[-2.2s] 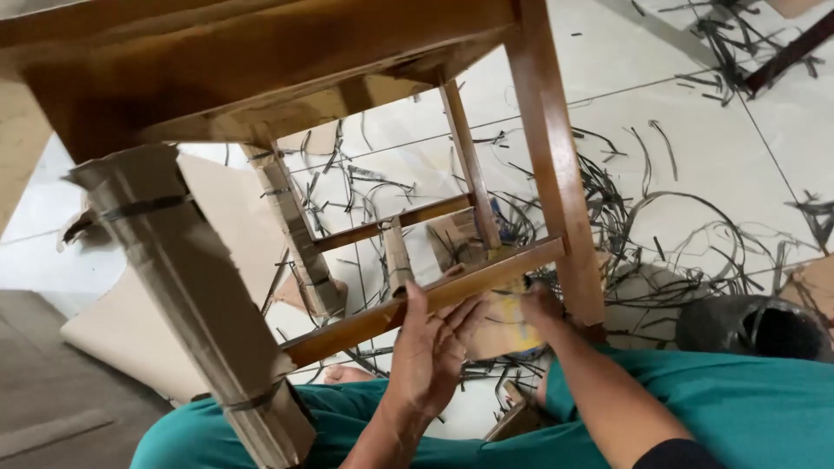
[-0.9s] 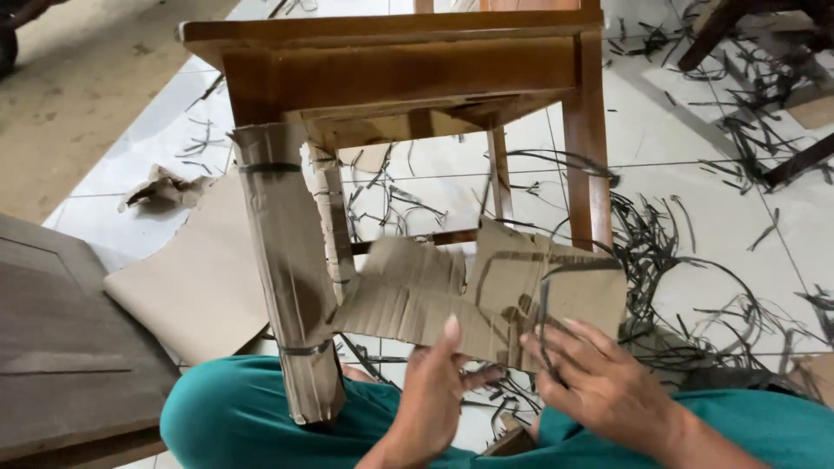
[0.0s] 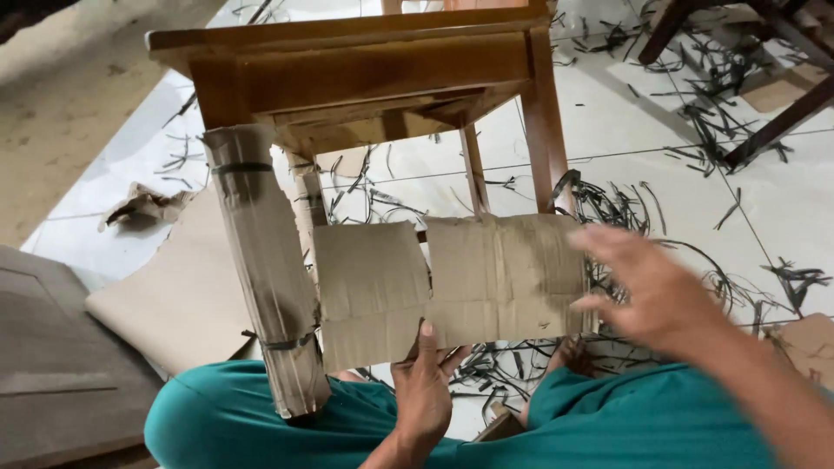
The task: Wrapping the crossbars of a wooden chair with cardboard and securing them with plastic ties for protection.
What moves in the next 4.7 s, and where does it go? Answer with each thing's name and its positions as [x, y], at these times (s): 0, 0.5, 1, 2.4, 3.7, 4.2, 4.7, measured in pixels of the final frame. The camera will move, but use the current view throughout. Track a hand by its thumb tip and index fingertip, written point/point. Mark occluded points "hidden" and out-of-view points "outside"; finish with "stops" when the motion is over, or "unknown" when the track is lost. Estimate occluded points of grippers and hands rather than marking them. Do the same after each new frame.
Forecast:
wooden chair: [365, 91] [387, 90] stops
torn cardboard with yellow and blue print: [450, 287] [429, 274] [418, 282] [495, 197] [512, 225] [559, 195] [445, 213]
left hand: [427, 327]/[444, 319] [424, 304]/[432, 295] [458, 341]/[471, 363] [485, 256]/[437, 214] [468, 260]/[472, 236] [497, 156]/[509, 146] unknown
right hand: [579, 296]/[576, 233] [484, 320]/[482, 237] [494, 298]/[472, 254] [594, 216]/[585, 170] [579, 189]/[572, 206] [627, 171]/[634, 174] [685, 418]/[676, 418]

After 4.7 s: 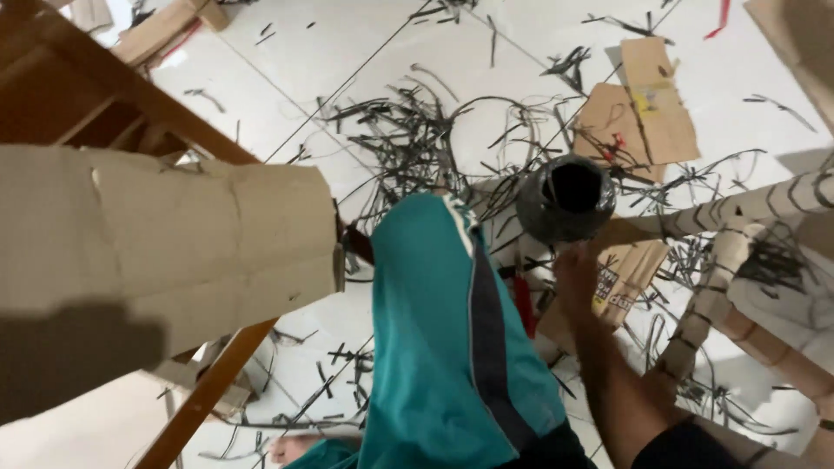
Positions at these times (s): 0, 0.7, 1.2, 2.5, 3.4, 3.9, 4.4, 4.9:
torn cardboard with yellow and blue print: [174, 288] [190, 297] [327, 417] [311, 388] stops
cardboard with black and yellow coffee label: [623, 280] [642, 280] [686, 190] outside [139, 411] [138, 407] [88, 449] outside
right hand: [560, 250]/[555, 254] [599, 297]/[647, 318] [652, 240]/[676, 237] [257, 356]/[159, 380] [204, 357]/[215, 316] [239, 377]/[206, 330] [254, 332]/[213, 329] [130, 231]/[150, 237]

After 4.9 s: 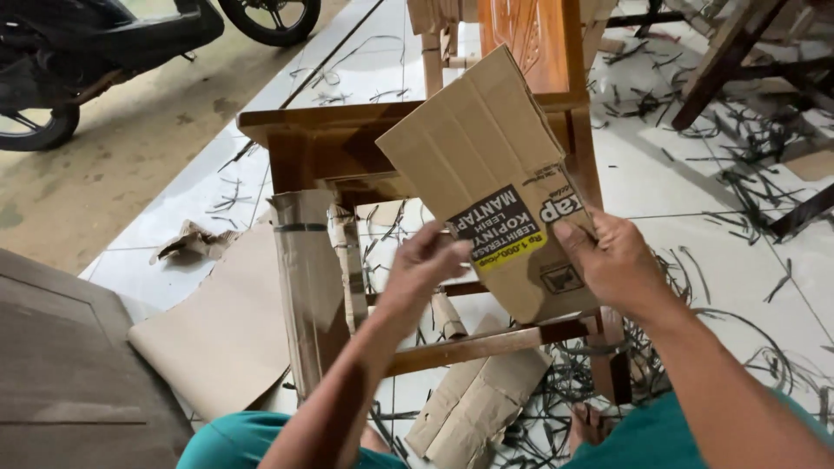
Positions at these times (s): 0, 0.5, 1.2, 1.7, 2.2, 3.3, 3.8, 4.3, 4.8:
cardboard with black and yellow coffee label: [495, 189] [478, 188] [704, 186] [573, 236] [563, 259] [562, 249] [562, 246] [559, 250] [569, 260]
left hand: [464, 244]/[464, 226] [473, 226]/[474, 235] [281, 261]/[260, 240] [464, 310]/[449, 271] [543, 253]/[543, 256] [551, 256]/[552, 263] [550, 259]/[549, 267] [568, 314]/[562, 315] [574, 321]/[578, 316]
right hand: [560, 226]/[549, 234] [519, 257]/[538, 274] [745, 202]/[729, 181] [581, 323]/[603, 266] [601, 347]/[611, 300] [566, 345]/[592, 297] [562, 339]/[581, 303] [570, 344]/[587, 313] [588, 346]/[601, 320]

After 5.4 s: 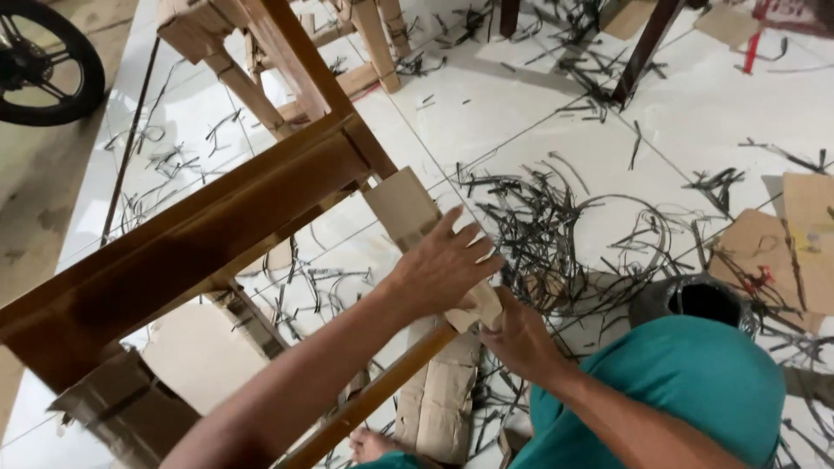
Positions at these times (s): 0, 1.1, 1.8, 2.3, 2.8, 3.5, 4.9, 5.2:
wooden chair: [215, 234] [215, 234] [201, 225] [173, 224] [180, 216] [147, 234] [155, 229] [147, 230]
cardboard with black and yellow coffee label: [430, 248] [430, 241] [420, 248] [393, 267] [394, 277] [388, 274] [386, 280] [383, 282]
left hand: [468, 305]/[483, 260] [446, 284]/[485, 251] outside [152, 466]/[46, 462] [140, 464]/[29, 462] [430, 306]/[385, 283] [432, 328]/[407, 321] [399, 344]/[395, 350]
right hand: [484, 318]/[483, 297] [470, 326]/[476, 307] [465, 330]/[467, 306] [436, 354]/[441, 332] [425, 363]/[429, 335] [419, 365]/[417, 342] [424, 374]/[420, 347] [424, 374]/[420, 347]

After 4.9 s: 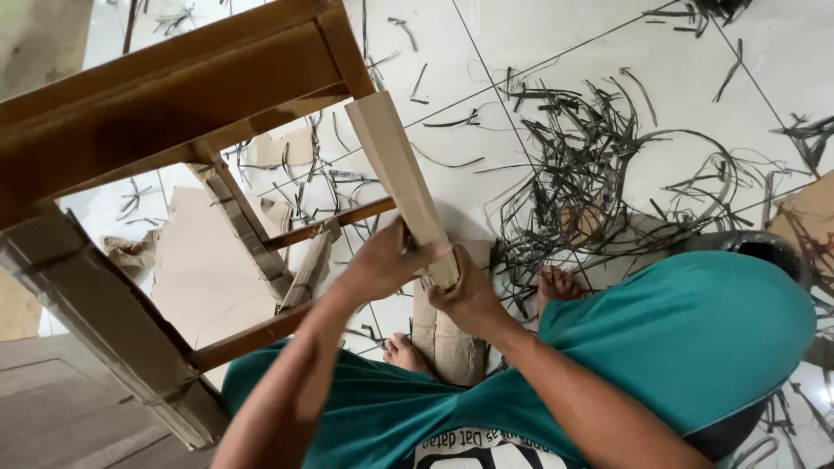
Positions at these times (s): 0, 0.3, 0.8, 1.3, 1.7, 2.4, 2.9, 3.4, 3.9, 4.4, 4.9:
wooden chair: [176, 111] [166, 110] [165, 116] [238, 86] [254, 79] [212, 94] [200, 106] [194, 107] [194, 103] [203, 100] [213, 121]
cardboard with black and yellow coffee label: [404, 189] [402, 191] [396, 201] [389, 188] [381, 194] [400, 213] [417, 221] [410, 210] [402, 207] [409, 216] [417, 235]
left hand: [444, 243]/[422, 235] [411, 257]/[406, 262] [395, 246]/[392, 217] [405, 221]/[400, 227] [417, 255]/[415, 249] [420, 251]/[420, 252] [436, 256]/[426, 257] [425, 248]/[426, 244] [422, 250]/[420, 244] [435, 247]/[429, 254] [439, 254]/[433, 256]
right hand: [433, 289]/[432, 262] [433, 289]/[432, 263] [427, 292]/[429, 266] [424, 294]/[424, 264] [428, 298]/[418, 255] [494, 214]/[512, 201] [484, 205]/[480, 207] [664, 58]/[643, 50] [817, 144]/[814, 133] [561, 158]/[561, 151] [498, 197]/[501, 190]

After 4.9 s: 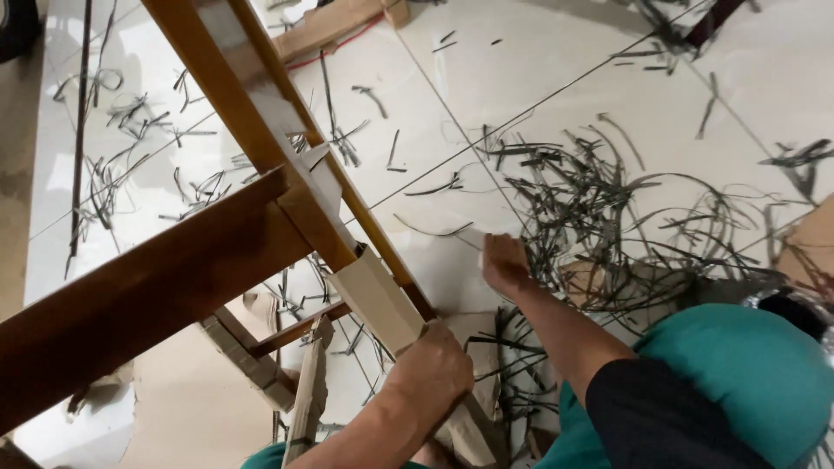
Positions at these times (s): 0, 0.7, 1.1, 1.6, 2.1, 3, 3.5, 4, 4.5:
wooden chair: [169, 287] [115, 345] [127, 333] [114, 371] [148, 322] stops
cardboard with black and yellow coffee label: [410, 345] [419, 329] [427, 327] [427, 350] [444, 347] [451, 363] [450, 383] [447, 383] [445, 370]
black plastic tie: [476, 245] [466, 226] [424, 279] [426, 292] [375, 256] [349, 283] [401, 299] [407, 293] [415, 295]
left hand: [437, 365]/[431, 367] [436, 353]/[446, 339] [444, 348]/[450, 348] [461, 364]/[479, 361] [394, 302]/[371, 277] [363, 292]/[377, 287] [399, 297]/[410, 300] [422, 301]/[424, 298] [400, 297]/[417, 302]
right hand: [487, 258]/[489, 249] [484, 213]/[475, 214] [425, 276]/[422, 290] [423, 292]/[418, 316] [406, 267]/[405, 284] [429, 264]/[419, 252] [411, 298]/[411, 266] [420, 306]/[405, 288] [424, 286]/[421, 287]

